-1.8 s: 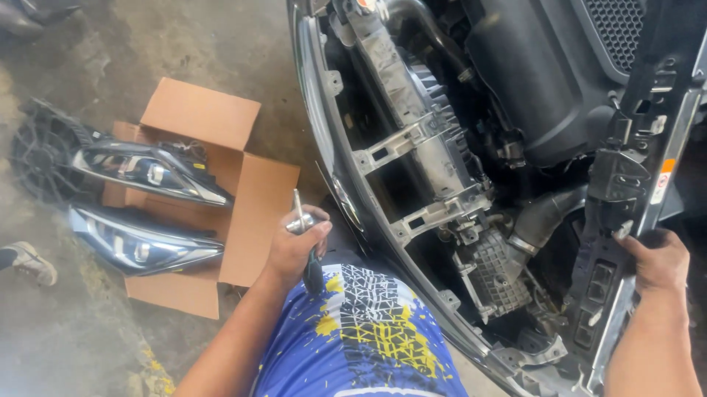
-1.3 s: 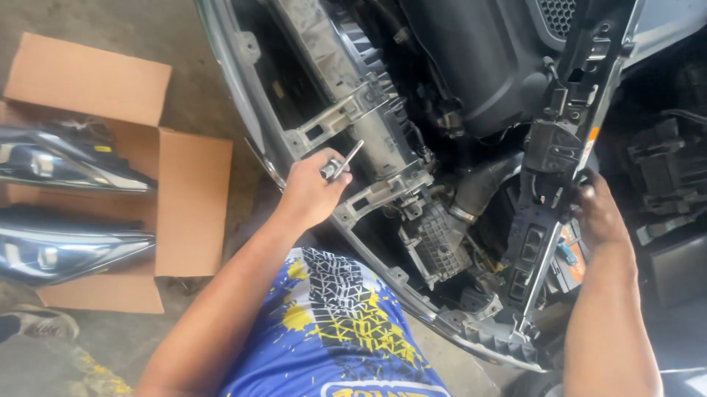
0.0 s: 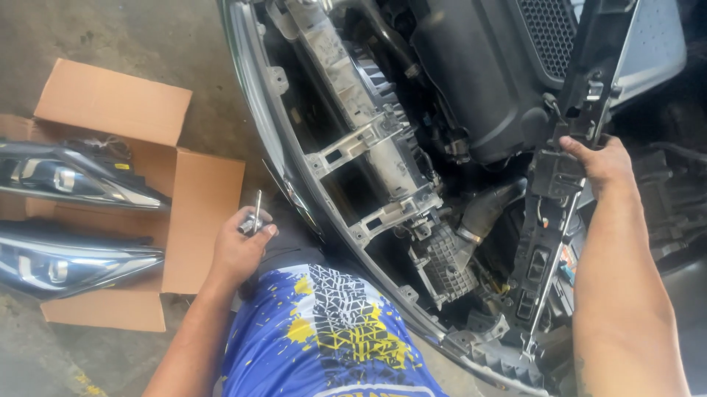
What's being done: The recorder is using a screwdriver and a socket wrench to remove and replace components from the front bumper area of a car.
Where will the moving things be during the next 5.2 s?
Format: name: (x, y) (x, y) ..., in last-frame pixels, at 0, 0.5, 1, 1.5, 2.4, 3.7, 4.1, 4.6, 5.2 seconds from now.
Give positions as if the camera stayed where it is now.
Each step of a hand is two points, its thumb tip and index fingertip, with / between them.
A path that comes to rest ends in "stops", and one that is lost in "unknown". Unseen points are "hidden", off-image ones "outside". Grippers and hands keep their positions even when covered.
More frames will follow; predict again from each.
black metal radiator support beam: (570, 160) (560, 151) (583, 158) (507, 156) (490, 154) (503, 132) (479, 151) (475, 151) (474, 143)
socket wrench and teal-handled screwdriver: (252, 224) (184, 254) (260, 177) (347, 151) (336, 153) (398, 232) (404, 228) (407, 223) (341, 147)
left hand: (274, 227)/(270, 221) (212, 255)/(207, 250) (270, 186)/(267, 174) (346, 165)/(352, 163) (339, 164)/(343, 157) (397, 243)/(401, 237) (404, 237)/(408, 231) (404, 230)/(411, 225) (347, 157)/(348, 149)
right hand: (562, 141)/(594, 135) (557, 136)/(577, 134) (571, 154)/(587, 159) (472, 178)/(510, 145) (461, 156)/(495, 139) (469, 151)/(506, 121) (446, 153)/(479, 137) (434, 151)/(474, 132) (434, 149)/(475, 129)

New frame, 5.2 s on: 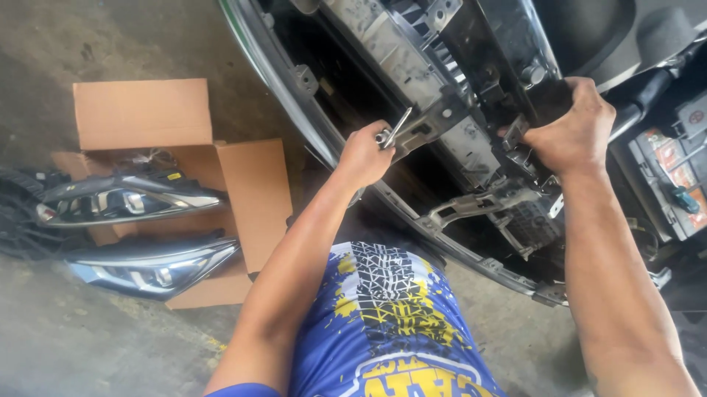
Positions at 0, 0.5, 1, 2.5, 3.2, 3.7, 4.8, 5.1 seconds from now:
black metal radiator support beam: (558, 110) (552, 109) (550, 114) (533, 122) (543, 114) (571, 98) (559, 108) (563, 121)
socket wrench and teal-handled screwdriver: (384, 138) (377, 149) (376, 150) (401, 125) (397, 128) (393, 133) (474, 190) (473, 202)
left hand: (394, 149)/(393, 138) (386, 157)/(386, 152) (386, 158)/(383, 152) (413, 136)/(411, 121) (408, 139)/(404, 125) (408, 142)/(405, 132) (474, 201)/(477, 173) (478, 215)/(484, 196)
right hand: (502, 125)/(559, 88) (514, 122)/(558, 89) (504, 122)/(550, 86) (495, 132)/(536, 93) (494, 124)/(545, 88) (529, 103)/(579, 72) (530, 109)/(571, 75) (527, 125)/(568, 96)

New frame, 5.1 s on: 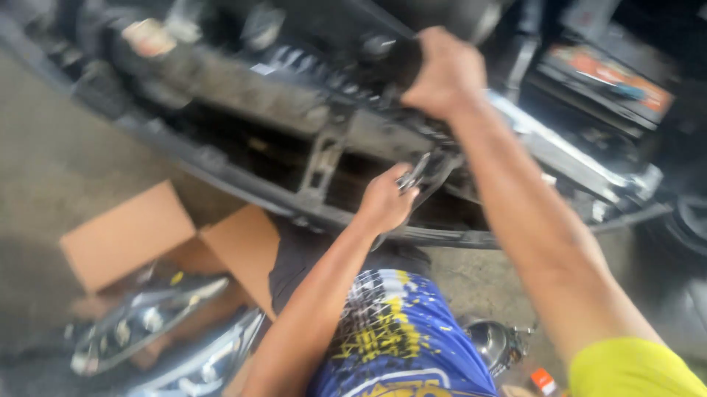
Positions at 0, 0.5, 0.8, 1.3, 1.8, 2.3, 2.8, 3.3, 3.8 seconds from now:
black metal radiator support beam: (433, 68) (408, 101) (406, 116) (404, 100) (422, 102) (420, 94) (411, 104) (407, 93) (405, 85)
socket wrench and teal-handled screwdriver: (407, 182) (396, 191) (395, 197) (294, 153) (312, 172) (304, 179) (306, 174) (42, 55) (37, 49)
left hand: (416, 192)/(414, 170) (411, 196)/(413, 175) (409, 202)/(408, 181) (311, 157)/(304, 142) (324, 176)/(321, 167) (319, 183)/(319, 170) (319, 178)/(319, 162) (60, 61)/(25, 33) (53, 56)/(37, 36)
right hand: (404, 92)/(421, 44) (394, 111)/(402, 86) (392, 124)/(395, 93) (381, 127)/(388, 62) (391, 124)/(395, 74) (388, 117)/(394, 68) (384, 131)/(384, 80) (376, 116)/(382, 66) (381, 111)/(395, 68)

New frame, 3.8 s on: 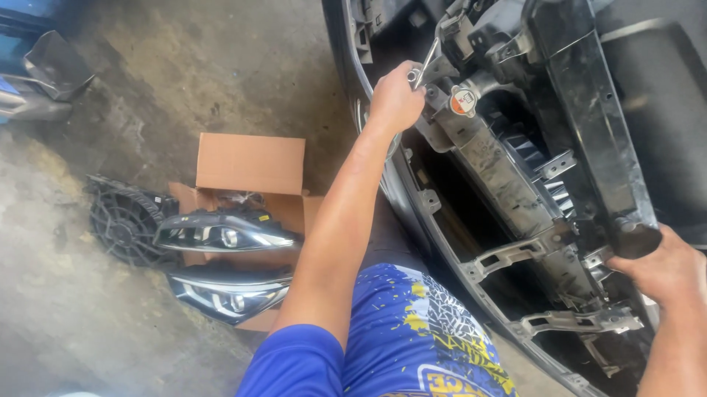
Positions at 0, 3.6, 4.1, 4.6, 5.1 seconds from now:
black metal radiator support beam: (650, 259) (633, 269) (660, 303) (703, 365) outside
socket wrench and teal-handled screwdriver: (415, 77) hidden (622, 200) (661, 380) (662, 366)
right hand: (608, 261)/(644, 236) outside outside/(626, 393) outside outside

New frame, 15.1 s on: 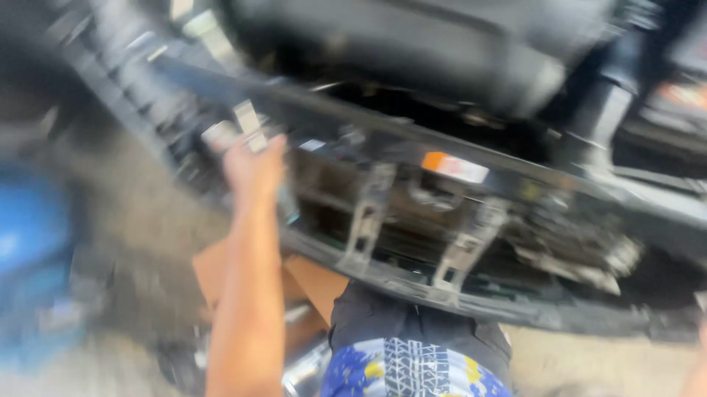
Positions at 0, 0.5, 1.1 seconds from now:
socket wrench and teal-handled screwdriver: (261, 149) (190, 163) (239, 166)
left hand: (280, 141)/(265, 134) (195, 140)/(196, 138) (254, 147)/(244, 140)
right hand: outside/(706, 203) (703, 287)/outside (693, 317)/(691, 310)

